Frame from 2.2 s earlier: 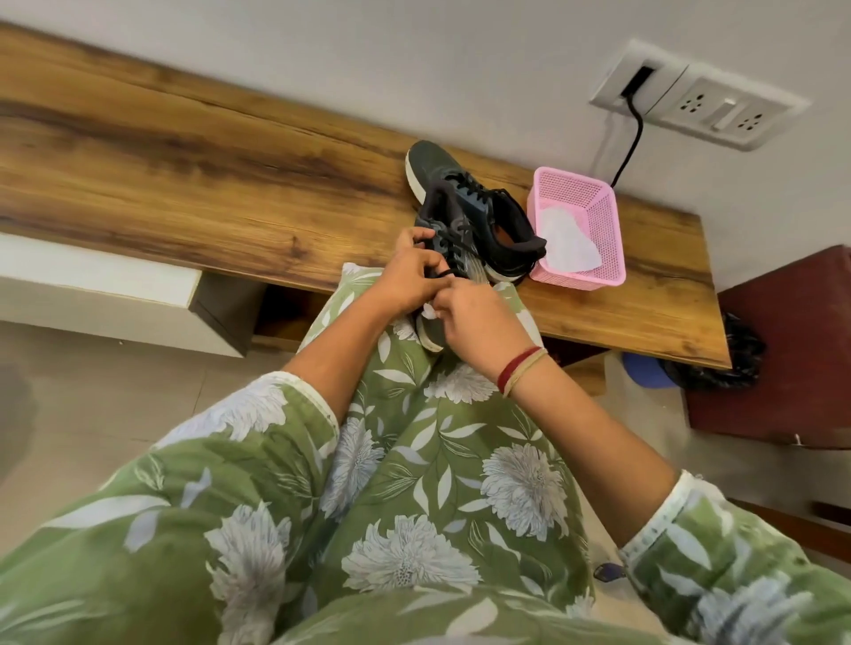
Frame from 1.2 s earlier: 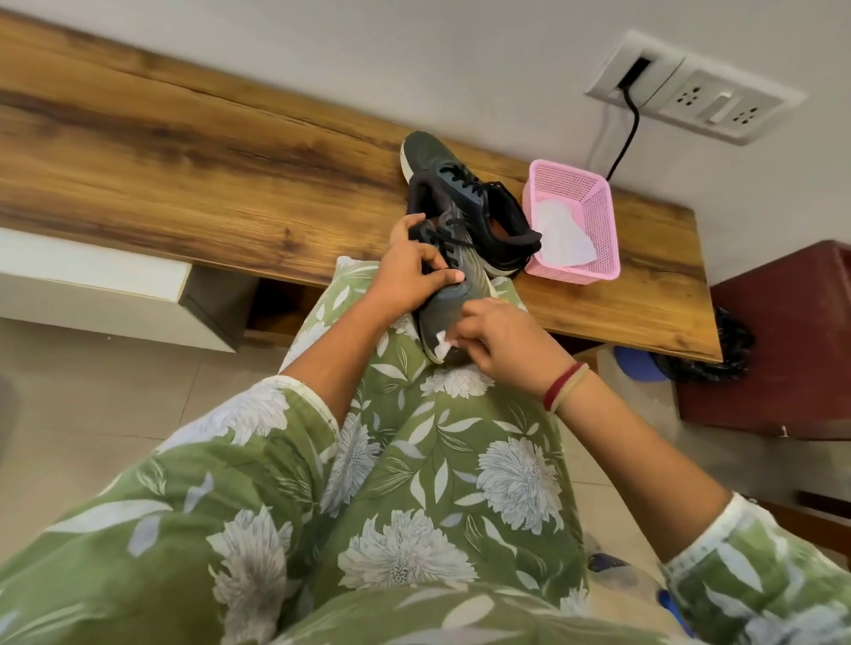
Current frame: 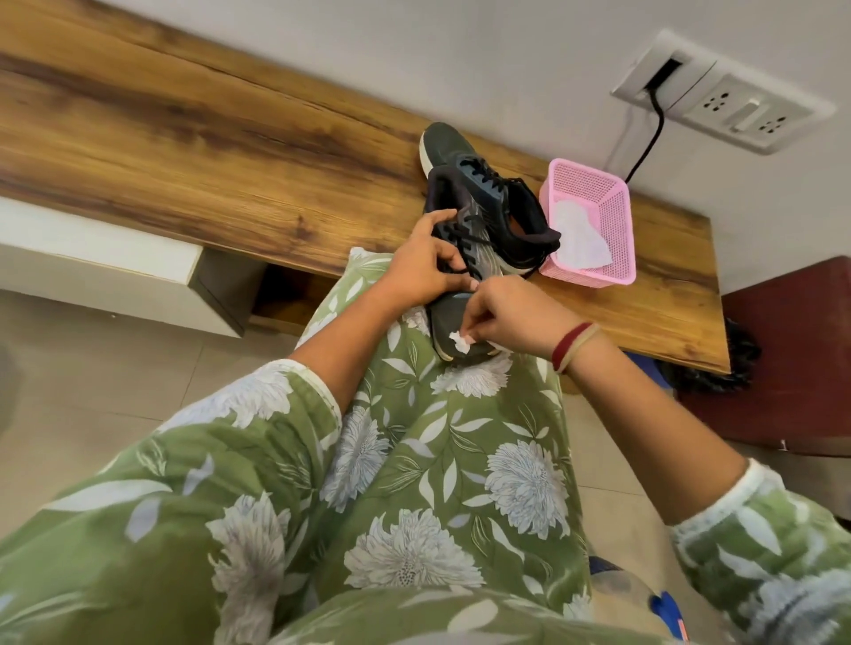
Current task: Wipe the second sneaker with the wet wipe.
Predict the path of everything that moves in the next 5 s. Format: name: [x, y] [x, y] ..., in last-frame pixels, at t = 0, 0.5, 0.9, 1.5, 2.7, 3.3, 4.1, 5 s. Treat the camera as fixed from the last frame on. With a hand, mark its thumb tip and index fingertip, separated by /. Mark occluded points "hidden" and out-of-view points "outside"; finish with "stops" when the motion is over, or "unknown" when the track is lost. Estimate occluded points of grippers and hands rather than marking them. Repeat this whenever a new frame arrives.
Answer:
crumpled white wet wipe: [461, 342] [463, 334] [460, 334] [453, 317] [453, 340] [457, 331] [545, 308] [479, 273]
left hand: [472, 284]/[459, 268] [468, 280]/[460, 273] [472, 280]/[463, 269] [468, 280]/[454, 273] [469, 278]/[453, 271] [463, 281]/[453, 279] [463, 253]/[436, 268] [461, 260]/[440, 274]
right hand: [467, 334]/[460, 336] [475, 303]/[470, 308] [471, 306]/[464, 310] [469, 297]/[461, 309] [468, 325]/[462, 332] [469, 310]/[462, 316] [532, 266]/[530, 263] [484, 278]/[479, 278]

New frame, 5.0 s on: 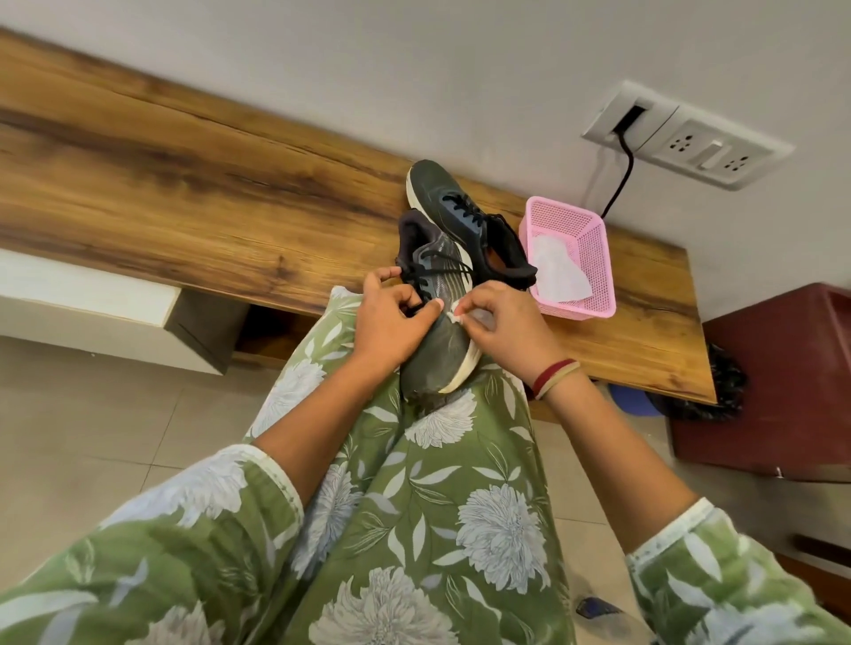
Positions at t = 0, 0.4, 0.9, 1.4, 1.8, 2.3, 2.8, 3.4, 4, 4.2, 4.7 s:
crumpled white wet wipe: [456, 313] [467, 321] [473, 317] [457, 331] [458, 322] [460, 331] [448, 353] [442, 366] [445, 366] [454, 346] [449, 352]
right hand: [461, 318]/[456, 318] [456, 346]/[457, 350] [472, 346]/[457, 341] [468, 336]/[462, 327] [487, 327]/[469, 324] [480, 330]/[462, 318] [467, 350]/[450, 339] [455, 374]/[448, 373] [439, 396]/[431, 396] [469, 349]/[460, 341] [465, 354]/[454, 348]

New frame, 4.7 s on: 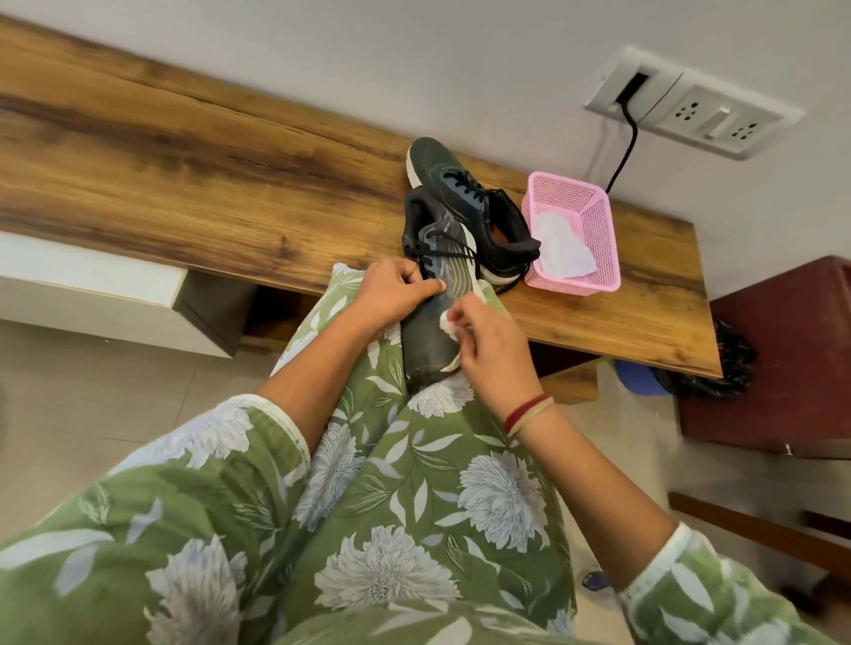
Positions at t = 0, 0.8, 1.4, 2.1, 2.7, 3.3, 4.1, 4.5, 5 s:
crumpled white wet wipe: [448, 323] [516, 353] [476, 239] [479, 244] [426, 242] [430, 241] [431, 252] [439, 285] [437, 288]
left hand: [441, 283]/[418, 297] [456, 254]/[422, 218] [347, 225]/[354, 220] [303, 247]/[279, 222] [423, 222]/[409, 249] [416, 222]/[406, 254] stops
right hand: [465, 325]/[453, 319] [528, 329]/[519, 322] [476, 228]/[481, 213] [481, 235]/[486, 220] [430, 245]/[426, 246] [437, 239]/[435, 251] [443, 240]/[436, 246] [449, 264]/[442, 269] [441, 284]/[442, 291]

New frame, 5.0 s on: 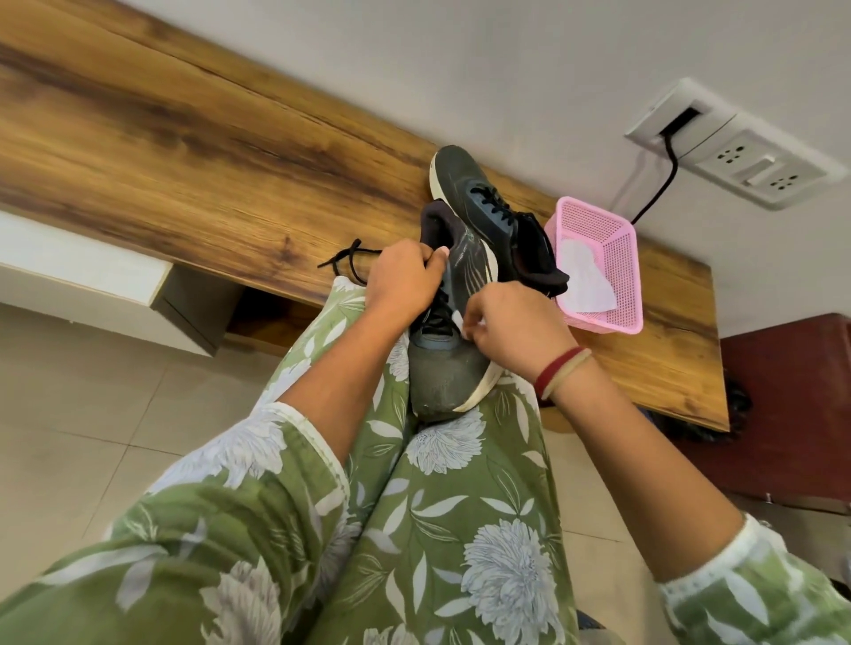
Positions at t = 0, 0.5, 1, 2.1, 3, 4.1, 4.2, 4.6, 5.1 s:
dark grey sneaker with white sole: [448, 318] [455, 316] [457, 318] [458, 320] [457, 320] [450, 325] [448, 327] [448, 322] [491, 139]
crumpled white wet wipe: [459, 321] [468, 241] [462, 239] [462, 243] [458, 247] [450, 304] [454, 313] [481, 324] [618, 302]
left hand: [441, 245]/[424, 280] [440, 242]/[424, 279] [437, 242]/[429, 272] [437, 245]/[434, 269] [435, 245]/[436, 265] [445, 252]/[432, 283] [443, 250]/[433, 279] [474, 264]/[455, 275] [517, 89]/[509, 94]
right hand: [465, 317]/[464, 324] [483, 234]/[480, 236] [473, 236]/[469, 238] [470, 239]/[464, 238] [467, 248]/[460, 246] [467, 301]/[450, 310] [477, 310]/[458, 320] [479, 327]/[473, 326] [617, 291]/[629, 288]

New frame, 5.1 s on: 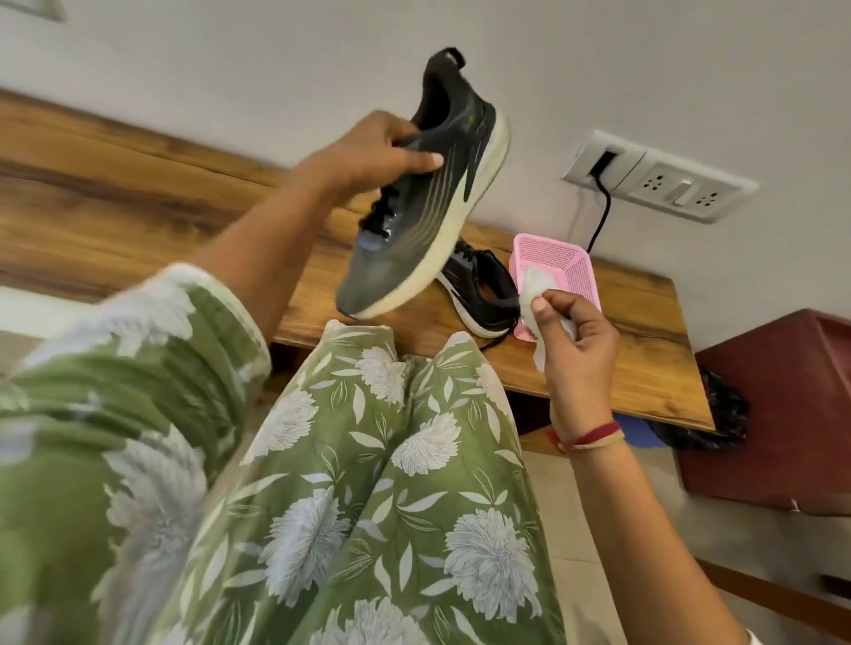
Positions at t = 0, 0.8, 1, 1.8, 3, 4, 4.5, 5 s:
dark grey sneaker with white sole: [425, 197] [404, 320] [405, 323] [395, 318] stops
crumpled white wet wipe: [537, 306] [505, 344] [495, 325] [474, 326] [467, 329] [432, 329] [478, 329] [458, 328]
left hand: [438, 160]/[433, 164] [456, 308]/[448, 306] [456, 298]/[438, 308] stops
right hand: [537, 298]/[541, 293] [506, 344]/[505, 341] [498, 326]/[492, 320] [477, 330]/[473, 323] [474, 334]/[469, 322] [434, 340]/[425, 330] [481, 333]/[479, 323] [461, 336]/[453, 321]

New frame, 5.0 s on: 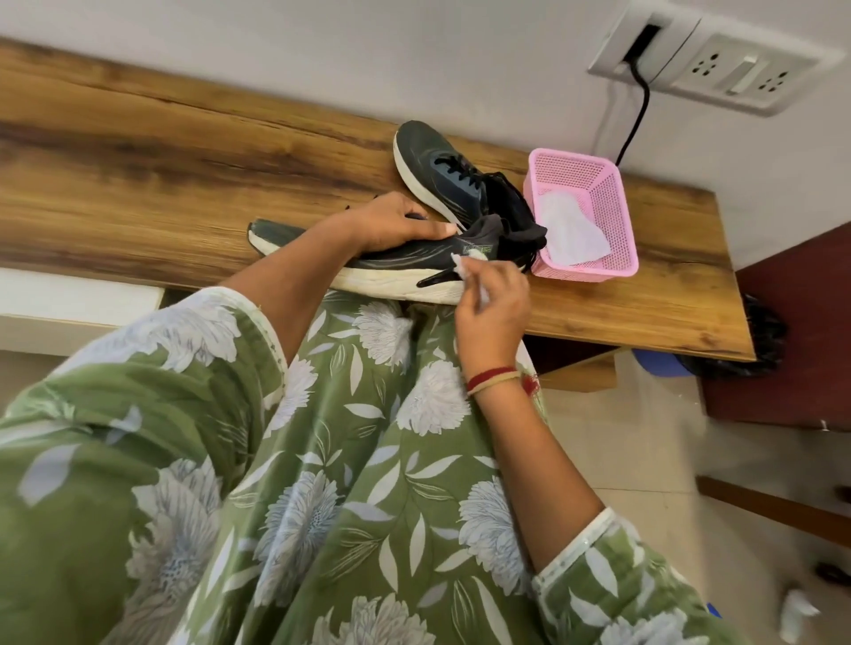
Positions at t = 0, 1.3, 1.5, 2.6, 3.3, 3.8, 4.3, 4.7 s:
dark grey sneaker with white sole: [388, 262] [392, 263] [394, 258] [385, 254] [377, 248] [384, 242] stops
crumpled white wet wipe: [467, 271] [515, 276] [500, 273] [433, 250] [423, 229] [333, 241] [339, 243] [328, 234]
left hand: [456, 232]/[439, 246] [446, 238]/[419, 224] [427, 283]/[426, 203] [390, 283]/[417, 218] [317, 267]/[314, 228] [328, 272]/[305, 225] stops
right hand: [471, 281]/[460, 263] [515, 274]/[518, 263] [491, 272]/[489, 261] [440, 261]/[427, 254] [429, 237]/[416, 231] [344, 255]/[334, 254] [357, 265]/[342, 260] [345, 247]/[329, 244]

